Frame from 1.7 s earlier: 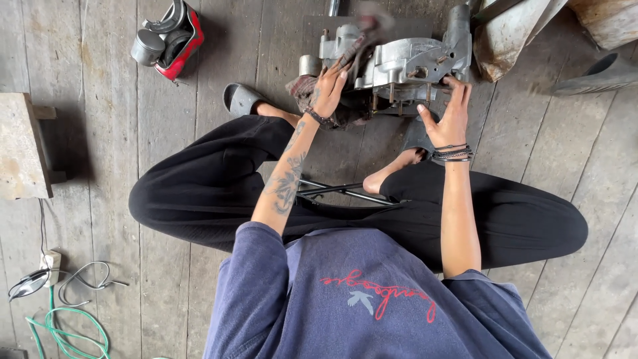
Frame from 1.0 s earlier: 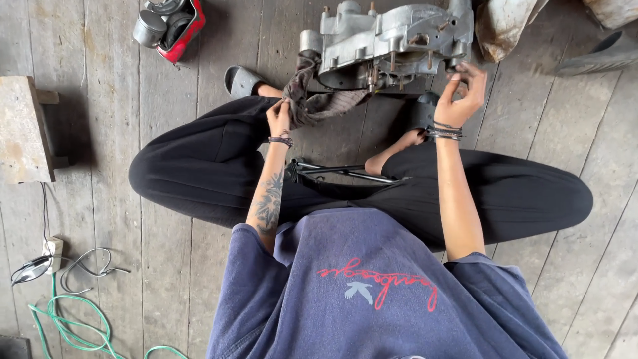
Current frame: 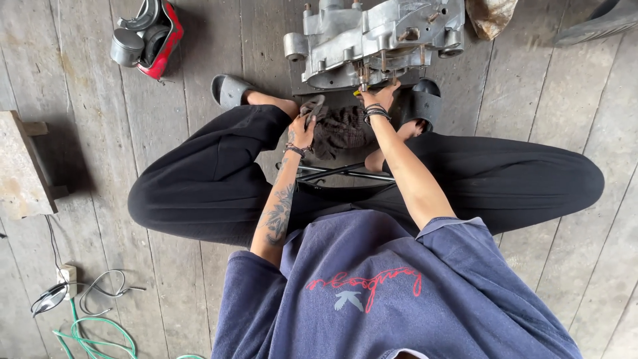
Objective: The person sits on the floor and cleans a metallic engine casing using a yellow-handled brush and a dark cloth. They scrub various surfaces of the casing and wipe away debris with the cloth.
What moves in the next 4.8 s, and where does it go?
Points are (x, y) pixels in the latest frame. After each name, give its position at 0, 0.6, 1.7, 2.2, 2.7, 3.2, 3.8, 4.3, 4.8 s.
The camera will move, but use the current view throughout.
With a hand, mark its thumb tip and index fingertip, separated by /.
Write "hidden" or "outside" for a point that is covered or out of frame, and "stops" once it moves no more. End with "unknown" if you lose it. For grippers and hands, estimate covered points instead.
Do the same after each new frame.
yellow-handled brush: (360, 93) (441, 108) (411, 62) (396, 68) (397, 70) (384, 82) (386, 82) (385, 92) (408, 87)
left hand: (314, 115)/(311, 114) (326, 106)/(322, 108) (352, 57)/(338, 28) (350, 57)/(336, 26) (350, 57)/(336, 27) (351, 56)/(335, 26) (363, 84)/(336, 27) (349, 86)/(336, 27) (344, 86)/(338, 27)
right hand: (357, 88)/(395, 78) (449, 110)/(431, 117) (404, 59)/(425, 60) (395, 65)/(403, 81) (396, 69)/(402, 87) (384, 89)/(386, 69) (390, 89)/(386, 74) (395, 103)/(392, 95) (400, 84)/(402, 85)

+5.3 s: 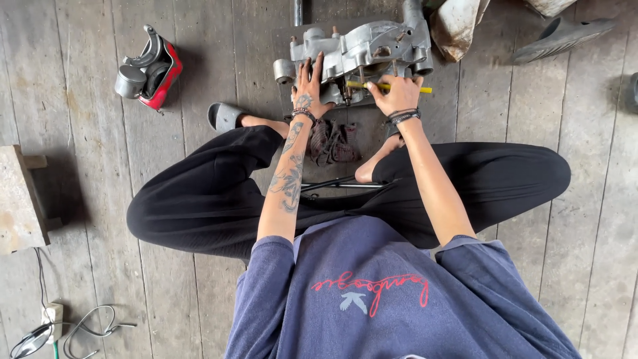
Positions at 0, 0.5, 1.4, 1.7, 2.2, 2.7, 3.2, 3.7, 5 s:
yellow-handled brush: (385, 87) (399, 89) (442, 78) (429, 76) (435, 74) (431, 69) (441, 74) (457, 76) (410, 85)
left hand: (331, 105)/(321, 54) (329, 106)/(319, 54) (324, 98)/(317, 50) (325, 99)/(320, 52) (322, 102)/(317, 56) (321, 101)/(316, 55) (320, 100)/(317, 55) (319, 101)/(316, 56) (315, 93)/(320, 54)
right hand: (369, 83)/(381, 87) (385, 81)/(396, 87) (426, 70)/(440, 71) (406, 76)/(419, 76) (414, 70)/(430, 70) (407, 66)/(424, 65) (414, 63)/(424, 67) (431, 63)/(442, 64) (406, 75)/(406, 74)

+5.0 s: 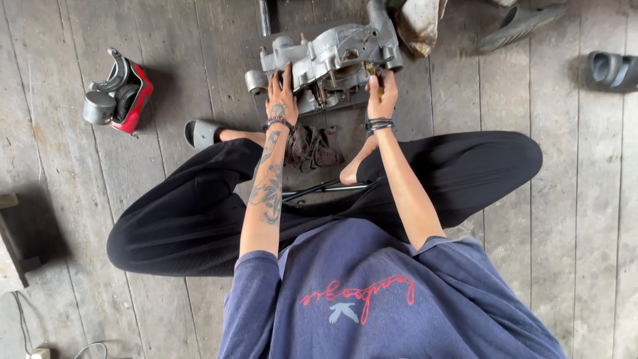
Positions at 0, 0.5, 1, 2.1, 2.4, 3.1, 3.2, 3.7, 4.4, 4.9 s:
yellow-handled brush: (378, 85) (387, 78) (385, 84) (378, 62) (386, 63) (425, 63) (419, 65) (424, 68) (421, 72) (422, 73)
left hand: (288, 101)/(288, 62) (282, 101)/(289, 61) (347, 58)/(336, 27) (340, 43)/(333, 21) (339, 46)/(333, 22) (347, 57)/(337, 29) (345, 58)/(338, 31) (346, 59)/(338, 33) stops
right hand: (373, 75)/(373, 75) (387, 76)/(387, 77) (379, 78)/(380, 82) (375, 54)/(376, 70) (384, 55)/(387, 72) (380, 64)/(405, 60) (378, 68)/(399, 65) (379, 65)/(405, 65) (378, 66)/(405, 70) (381, 68)/(410, 72)

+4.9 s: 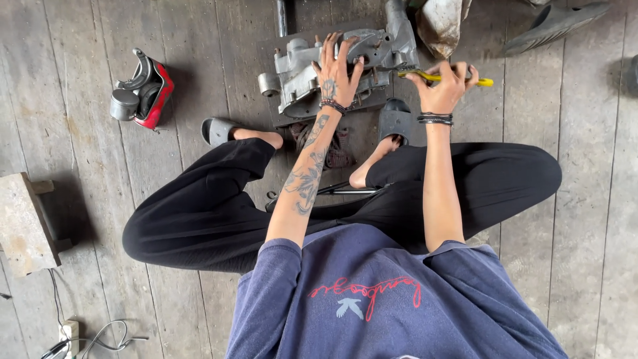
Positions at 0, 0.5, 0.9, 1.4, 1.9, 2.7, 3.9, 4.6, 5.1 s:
yellow-handled brush: (443, 79) (428, 82) (436, 80) (423, 81) (430, 81) (421, 79) (424, 80) (396, 88) (389, 86)
left hand: (364, 58)/(357, 40) (363, 59)/(350, 30) stops
right hand: (399, 72)/(430, 77) (387, 81)/(409, 80) (389, 76)/(416, 77) (380, 78)/(406, 79) (385, 74)/(413, 79) (383, 80)/(402, 79) (384, 80)/(412, 82) (386, 74)/(394, 89) (380, 73)/(385, 83)

